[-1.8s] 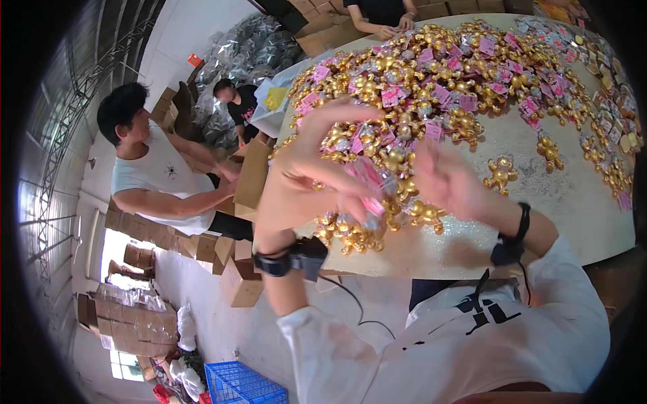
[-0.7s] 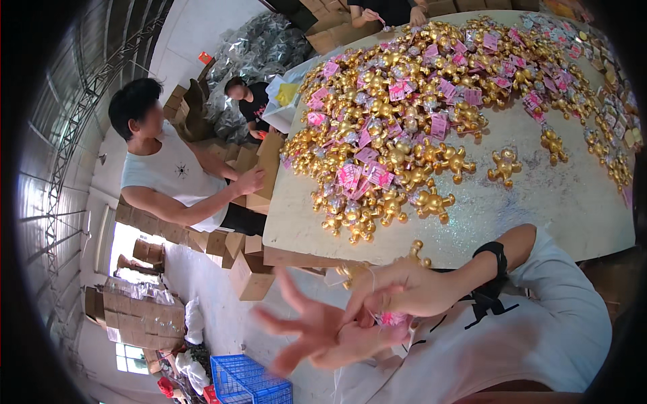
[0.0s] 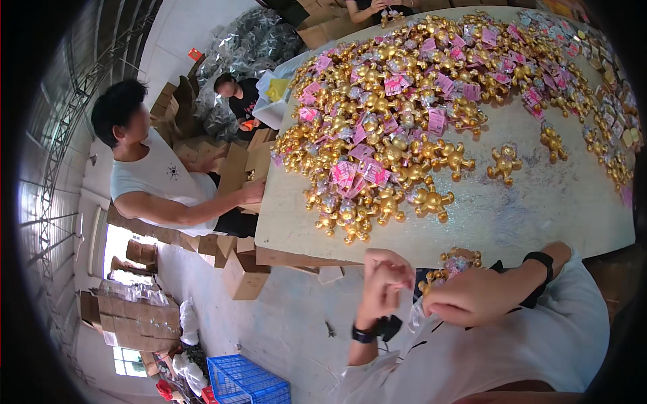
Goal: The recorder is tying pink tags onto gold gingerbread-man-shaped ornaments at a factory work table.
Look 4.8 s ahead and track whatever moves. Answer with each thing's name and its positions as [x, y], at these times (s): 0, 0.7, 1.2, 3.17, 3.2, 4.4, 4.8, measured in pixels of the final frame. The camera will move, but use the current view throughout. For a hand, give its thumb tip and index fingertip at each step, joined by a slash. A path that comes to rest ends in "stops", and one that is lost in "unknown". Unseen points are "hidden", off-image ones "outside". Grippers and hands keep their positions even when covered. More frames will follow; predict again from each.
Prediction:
bunch of gold ornaments with pink tags: [450, 275] [459, 262] [459, 257] [448, 268] stops
left hand: [407, 279]/[401, 282] [415, 323]/[415, 327] [468, 304]/[473, 269] [476, 303]/[487, 281] stops
right hand: [438, 318]/[435, 312] [476, 298]/[472, 297] [462, 308]/[455, 309] [470, 316]/[460, 323] [469, 316]/[459, 323] [465, 312]/[456, 319] [466, 312]/[457, 319]

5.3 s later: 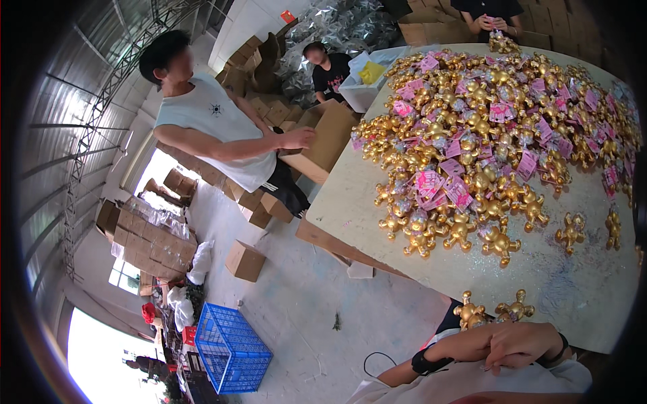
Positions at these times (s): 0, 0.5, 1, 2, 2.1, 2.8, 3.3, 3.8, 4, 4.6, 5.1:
bunch of gold ornaments with pink tags: [491, 314] [492, 313] [493, 312] [354, 143] [351, 143] [349, 164] stops
left hand: [500, 353]/[516, 333] [504, 355]/[515, 345] [502, 358]/[517, 341] [350, 178]/[345, 155] [354, 174]/[346, 148] [328, 376]/[332, 336] [351, 357]/[340, 303] [320, 358]/[293, 326] [431, 250]/[428, 240] [454, 258]/[455, 266] [462, 262]/[461, 268]
right hand: [496, 363]/[485, 367] [495, 363]/[487, 366] [499, 360]/[491, 364] [568, 289]/[555, 302] [567, 289]/[554, 303] [532, 316]/[521, 327] [562, 253]/[559, 239] [556, 244]/[561, 228] [559, 224]/[561, 200] [555, 182]/[557, 160] [584, 186]/[586, 176]

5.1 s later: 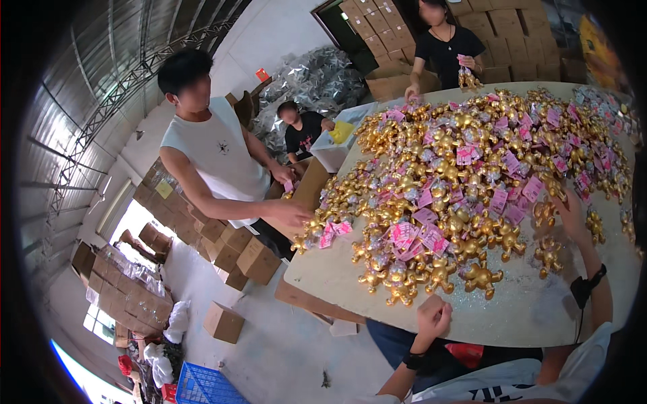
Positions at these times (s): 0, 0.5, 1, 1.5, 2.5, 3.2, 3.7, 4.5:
bunch of gold ornaments with pink tags: hidden [503, 310] [481, 330] [453, 311] [501, 307] [496, 316] [486, 311] [462, 320]
gold gingerbread-man ornament with pink tag: [542, 213] [542, 213] [542, 213] [549, 209] [538, 255] hidden hidden hidden
left hand: [446, 302]/[446, 309] [469, 311]/[489, 286] [448, 295]/[460, 299] [443, 319]/[450, 287] [515, 294]/[510, 283] [507, 314]/[500, 297] [484, 291]/[484, 288] [469, 309]/[468, 304]
right hand: [557, 200]/[558, 191] [517, 332]/[526, 318] [533, 280]/[525, 260] [547, 223]/[549, 192] [515, 279]/[522, 244] [513, 317]/[511, 302] [482, 315]/[481, 312] [502, 201]/[497, 196]

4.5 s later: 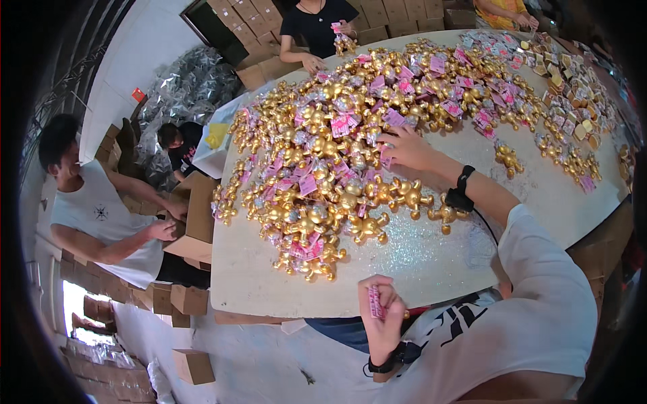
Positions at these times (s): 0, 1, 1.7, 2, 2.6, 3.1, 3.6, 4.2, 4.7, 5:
bunch of gold ornaments with pink tags: [386, 305] [401, 296] [406, 304] [410, 305] [400, 301] [423, 303] [413, 290] [386, 292] [392, 298] [397, 286]
left hand: [388, 295]/[387, 286] [377, 298]/[380, 277] [387, 284]/[395, 281] [377, 285]/[401, 304] [384, 290]/[384, 278] [382, 286]/[387, 279] [367, 283]/[388, 291] [367, 323]/[408, 293] [425, 292]/[411, 279] [412, 281]/[402, 275]
right hand: [394, 160]/[387, 157] [395, 289]/[395, 280] [424, 147]/[415, 141] [414, 149]/[407, 146] [430, 199]/[425, 192] [403, 202]/[399, 199] [416, 149]/[410, 137] [442, 320]/[422, 323] [453, 379]/[449, 379] outside

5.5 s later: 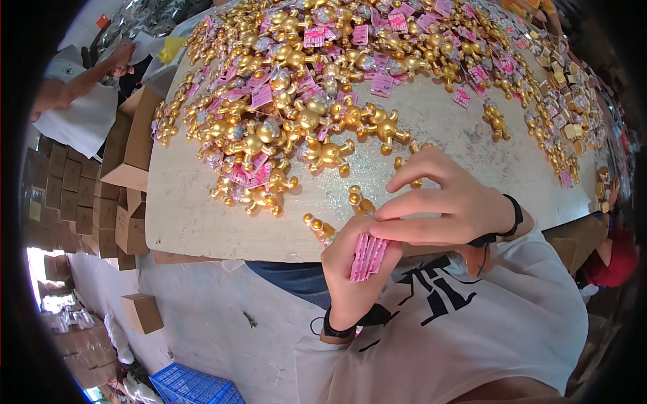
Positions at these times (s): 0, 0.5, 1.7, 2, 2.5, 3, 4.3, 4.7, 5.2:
bunch of gold ornaments with pink tags: [359, 244] [358, 246] [361, 272] [352, 279] [364, 285] [425, 313] [378, 234] [368, 289] [362, 293]
left hand: [399, 241]/[385, 224] [392, 239]/[380, 213] [288, 247]/[317, 265] [329, 277]/[335, 263] [366, 298]/[343, 267] [451, 301]/[422, 260] [367, 245]/[366, 244] [330, 283]/[337, 285] [312, 309]/[324, 310]
right hand: [407, 232]/[382, 228] [403, 239]/[388, 234] [389, 91]/[386, 85] [454, 20]/[451, 5] [461, 293]/[444, 310] [426, 308]/[417, 309] [385, 272]/[367, 262] [459, 257]/[451, 244] [475, 218]/[474, 187]

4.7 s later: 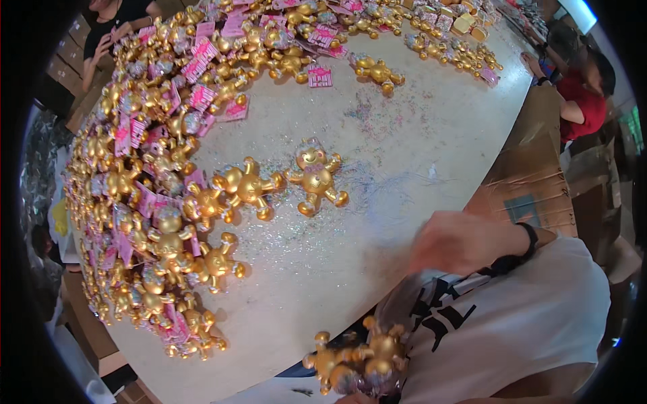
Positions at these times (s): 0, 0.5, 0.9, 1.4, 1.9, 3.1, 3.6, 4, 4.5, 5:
bunch of gold ornaments with pink tags: [359, 362] [358, 362] [352, 378] [342, 363] [321, 373] [327, 358] [346, 357] [351, 349] [346, 348] [357, 340]
thin white string: hidden hidden hidden [332, 145] [327, 377] [360, 299] [343, 354] [356, 338] [374, 307] [388, 326]
left hand: [317, 383]/[327, 378] outside/[336, 399] outside [298, 403]/[318, 398] [297, 392]/[310, 341] [319, 390]/[327, 354] [349, 371]/[340, 359] [324, 364]/[329, 362] [311, 359]/[314, 359] [331, 348]/[322, 348]
right hand: [433, 272]/[415, 267] [423, 203]/[399, 171] [412, 221]/[393, 221] [388, 140]/[383, 137] [349, 370]/[327, 374] [352, 364]/[340, 362] [364, 348]/[345, 354] [386, 316]/[370, 325] [436, 262]/[434, 243] [450, 312]/[412, 329]

